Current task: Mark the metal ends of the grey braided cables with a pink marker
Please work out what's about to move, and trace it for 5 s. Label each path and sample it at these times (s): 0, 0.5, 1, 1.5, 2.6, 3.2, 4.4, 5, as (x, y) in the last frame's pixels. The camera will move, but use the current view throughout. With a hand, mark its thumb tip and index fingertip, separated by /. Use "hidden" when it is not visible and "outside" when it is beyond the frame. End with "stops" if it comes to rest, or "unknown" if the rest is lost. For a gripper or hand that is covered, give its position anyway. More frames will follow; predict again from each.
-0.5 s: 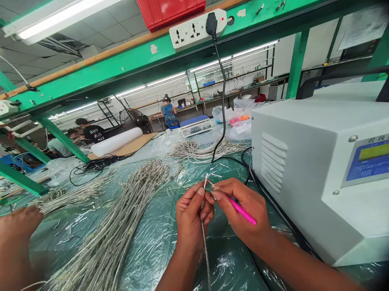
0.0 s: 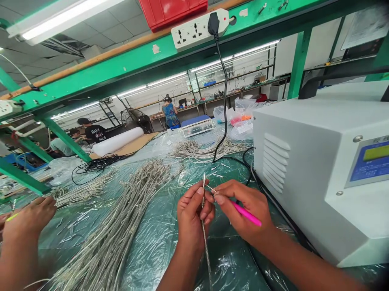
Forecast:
pink marker: (241, 210) (240, 210) (240, 206) (242, 210) (248, 193) (235, 198) (248, 210) (245, 210)
left hand: (204, 188)/(208, 182) (206, 188)/(209, 183) (208, 189)/(213, 186) (206, 188)/(210, 185) (206, 188)/(209, 184) (207, 189)/(201, 192) stops
right hand: (218, 196)/(217, 205) (217, 196)/(215, 205) (219, 193)/(218, 200) (219, 197)/(218, 204) (229, 180)/(223, 178) (214, 188)/(209, 192) (227, 191)/(220, 202) (225, 193)/(219, 203)

